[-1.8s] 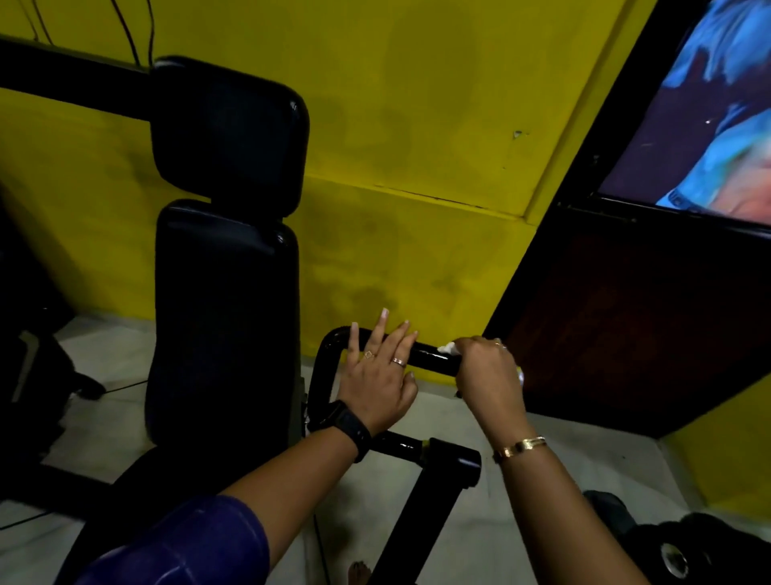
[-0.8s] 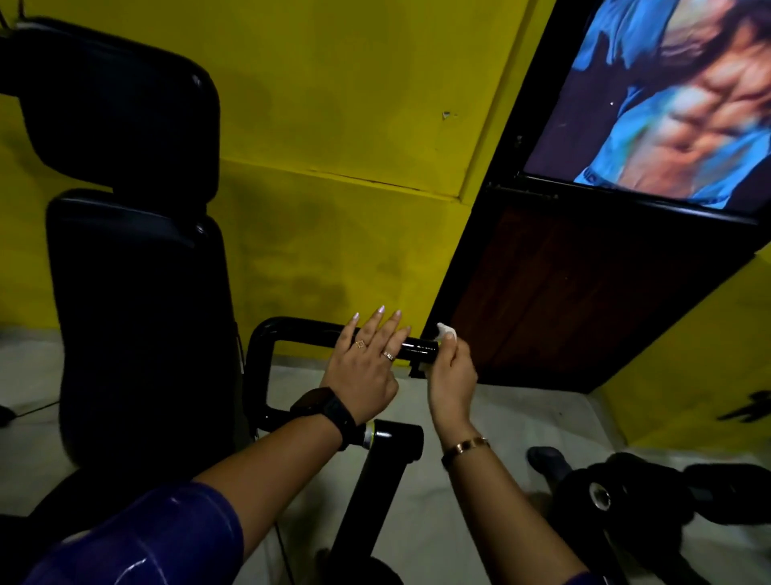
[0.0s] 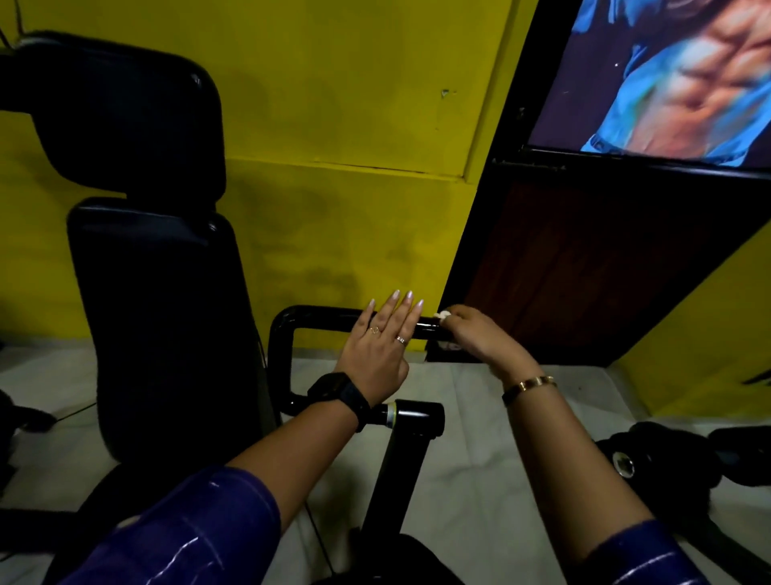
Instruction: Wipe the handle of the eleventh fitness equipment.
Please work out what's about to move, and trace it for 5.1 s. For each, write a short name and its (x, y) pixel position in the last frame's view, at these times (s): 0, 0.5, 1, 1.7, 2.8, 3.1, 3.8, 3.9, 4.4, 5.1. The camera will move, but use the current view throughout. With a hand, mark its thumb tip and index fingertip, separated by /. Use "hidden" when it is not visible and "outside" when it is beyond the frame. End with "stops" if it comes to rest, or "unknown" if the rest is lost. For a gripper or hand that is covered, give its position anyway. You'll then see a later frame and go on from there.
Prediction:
white wet wipe: (443, 316) (377, 303) (250, 327) (267, 344) (314, 349) (326, 367) (357, 410) (359, 380) (351, 398) (302, 302)
left hand: (388, 357)/(410, 300) (340, 348)/(333, 297) (220, 337)/(241, 324) (215, 345)/(268, 340) (291, 350)/(259, 309) (288, 353)/(258, 312) (304, 379)/(255, 325) (302, 381)/(255, 327) (299, 390)/(261, 331) (304, 379)/(264, 327)
right hand: (440, 314)/(437, 327) (383, 301)/(382, 308) (259, 330)/(266, 336) (272, 399)/(259, 378) (318, 353)/(313, 339) (330, 431)/(298, 404) (371, 402)/(360, 401) (373, 376)/(361, 372) (356, 436)/(335, 404) (329, 313)/(300, 278)

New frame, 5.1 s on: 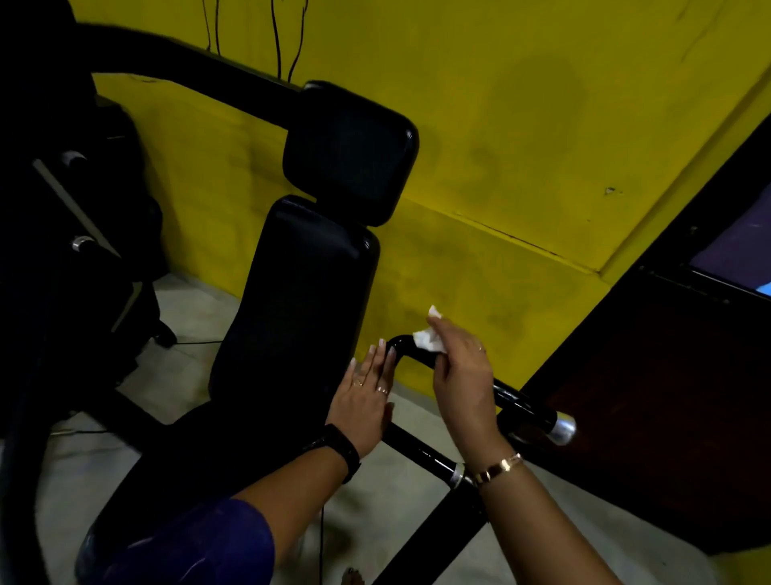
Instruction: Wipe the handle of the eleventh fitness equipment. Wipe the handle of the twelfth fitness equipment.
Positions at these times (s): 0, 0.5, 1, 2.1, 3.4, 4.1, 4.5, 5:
white wet wipe: (429, 337) (444, 358) (531, 415) (485, 466) outside hidden hidden hidden
left hand: (392, 402)/(384, 343) (420, 402)/(422, 344) (501, 450)/(515, 399) (500, 398)/(495, 407) unknown
right hand: (447, 355)/(436, 316) (460, 365)/(442, 343) (537, 438)/(542, 403) (487, 477)/(483, 451) outside unknown

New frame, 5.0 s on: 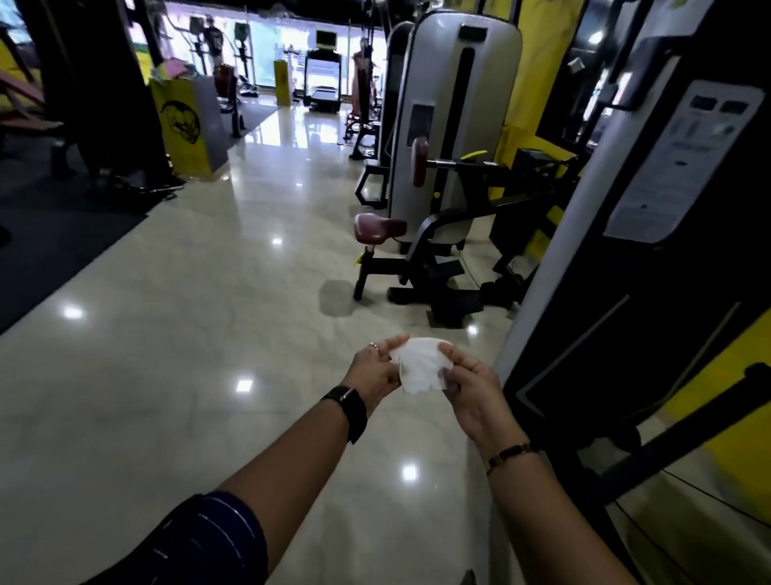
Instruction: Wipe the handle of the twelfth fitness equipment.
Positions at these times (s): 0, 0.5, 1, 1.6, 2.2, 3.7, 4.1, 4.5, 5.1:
white wet wipe: (422, 364) (515, 321) (579, 316) (727, 344) outside outside outside outside hidden
left hand: (399, 377)/(407, 344) (504, 285)/(517, 298) (570, 293)/(575, 304) (720, 330)/(732, 325) outside outside outside outside outside
right hand: (442, 375)/(437, 351) (546, 330)/(544, 315) (609, 321)/(603, 310) (757, 342)/(754, 341) outside outside outside outside outside

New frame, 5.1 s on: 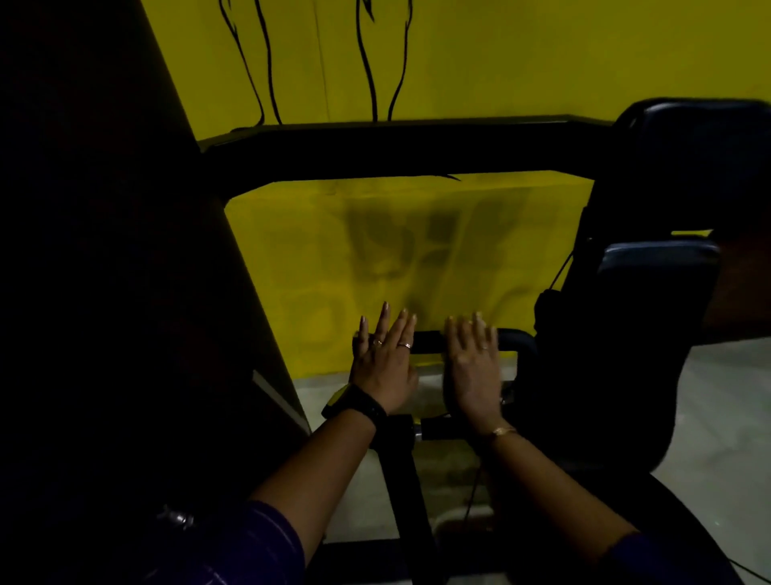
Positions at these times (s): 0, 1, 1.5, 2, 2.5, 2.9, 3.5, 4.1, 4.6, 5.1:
white wet wipe: hidden (541, 337) (536, 380) (523, 414) (497, 414) (477, 414) (510, 444) (491, 441) (546, 399) (539, 357)
left hand: (412, 358)/(410, 306) (490, 361)/(474, 310) (486, 365)/(500, 319) (457, 369)/(475, 328) (442, 367)/(454, 323) (446, 372)/(455, 324) (450, 375)/(451, 327) (439, 383)/(449, 328) (440, 386)/(452, 326) (443, 388)/(452, 329)
right hand: (452, 352)/(455, 328) (537, 395)/(543, 343) (521, 414)/(519, 375) (516, 459)/(506, 406) (435, 446)/(423, 423) (470, 458)/(458, 407) (504, 487)/(505, 436) (498, 443)/(490, 436) (540, 408)/(557, 395) (537, 357)/(542, 336)

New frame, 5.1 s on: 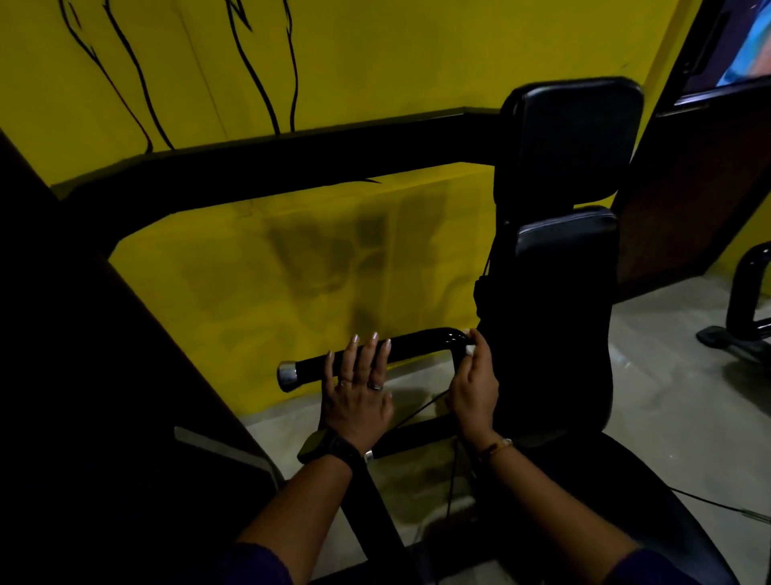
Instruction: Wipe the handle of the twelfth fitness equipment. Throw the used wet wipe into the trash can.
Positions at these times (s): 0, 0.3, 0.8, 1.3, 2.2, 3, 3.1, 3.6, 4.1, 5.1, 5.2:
white wet wipe: (470, 350) (432, 329) hidden hidden hidden (476, 422) (417, 457) (390, 468) (497, 502) hidden hidden
left hand: (384, 400)/(380, 339) (383, 376)/(377, 333) (258, 361)/(257, 347) (228, 376)/(274, 364) (381, 357)/(374, 336) (377, 431)/(369, 391) unknown
right hand: (468, 350)/(470, 328) (438, 332)/(435, 314) (299, 365)/(297, 349) (274, 399)/(269, 391) (421, 345)/(411, 317) (462, 444)/(461, 430) (432, 453)/(426, 453) (395, 475)/(384, 479) (500, 520)/(480, 512) unknown

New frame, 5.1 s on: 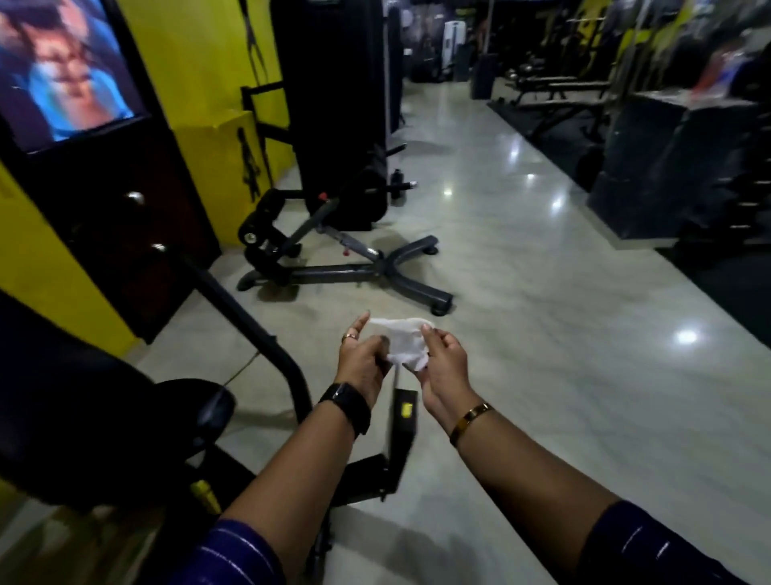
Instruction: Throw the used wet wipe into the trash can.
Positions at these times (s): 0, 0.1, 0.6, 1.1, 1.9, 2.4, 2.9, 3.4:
white wet wipe: (405, 340) (479, 337) outside outside outside outside outside outside
left hand: (384, 347)/(371, 315) (463, 332)/(460, 315) outside outside outside outside outside outside
right hand: (420, 328)/(420, 334) (495, 326)/(495, 329) outside outside outside outside outside outside

